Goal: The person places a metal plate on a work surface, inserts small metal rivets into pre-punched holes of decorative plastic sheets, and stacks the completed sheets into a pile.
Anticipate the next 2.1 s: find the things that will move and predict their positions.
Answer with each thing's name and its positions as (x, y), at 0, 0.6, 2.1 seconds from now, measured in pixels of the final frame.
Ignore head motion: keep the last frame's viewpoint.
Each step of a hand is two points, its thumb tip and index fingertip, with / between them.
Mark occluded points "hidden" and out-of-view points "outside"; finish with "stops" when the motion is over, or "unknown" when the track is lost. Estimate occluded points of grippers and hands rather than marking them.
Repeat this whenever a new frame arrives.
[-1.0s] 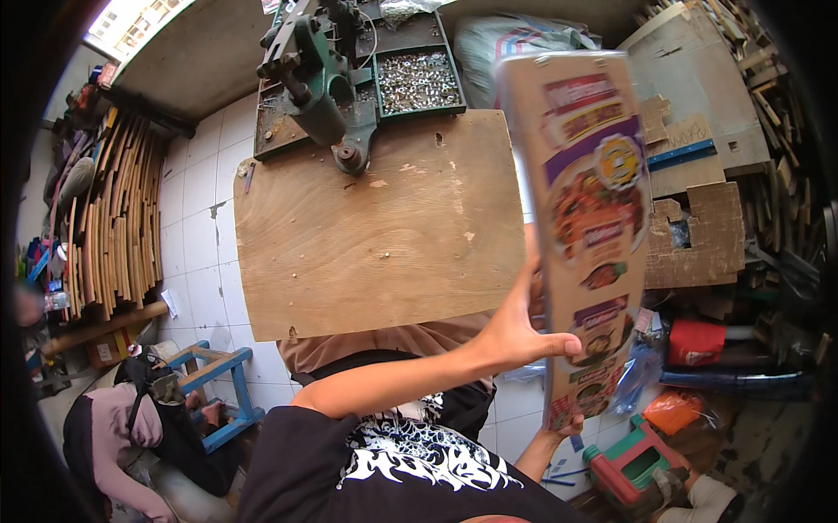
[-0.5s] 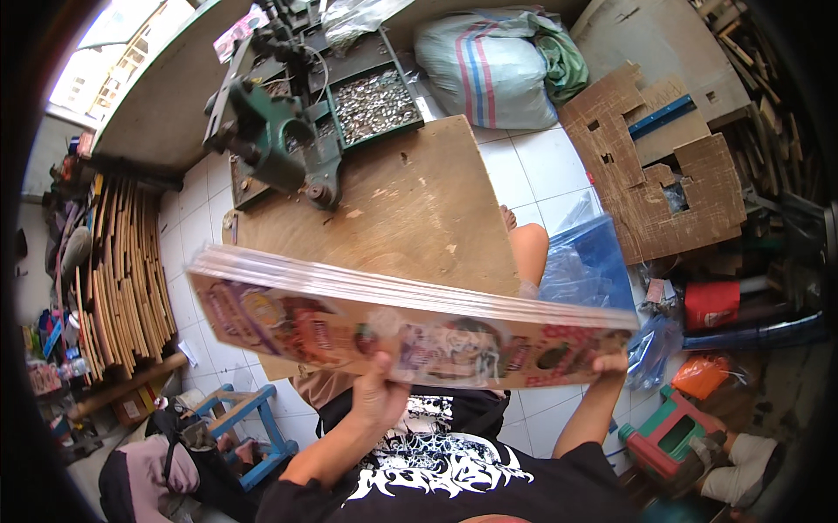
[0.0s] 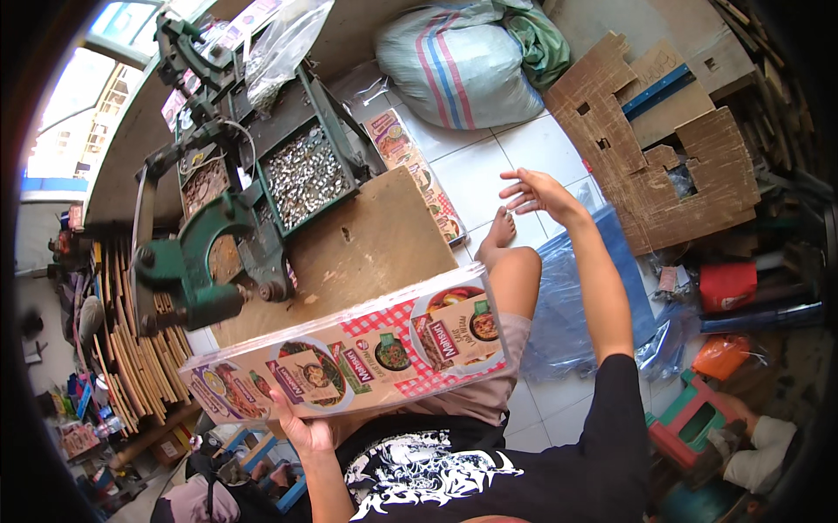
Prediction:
stack of long printed plastic-covered sheets: (351, 358) (337, 395) (334, 429)
left hand: (272, 394)/(279, 372) (268, 402)/(273, 384) (266, 423)/(276, 406)
right hand: (520, 167)/(503, 177) (450, 220)/(463, 220) (437, 228)/(452, 228)

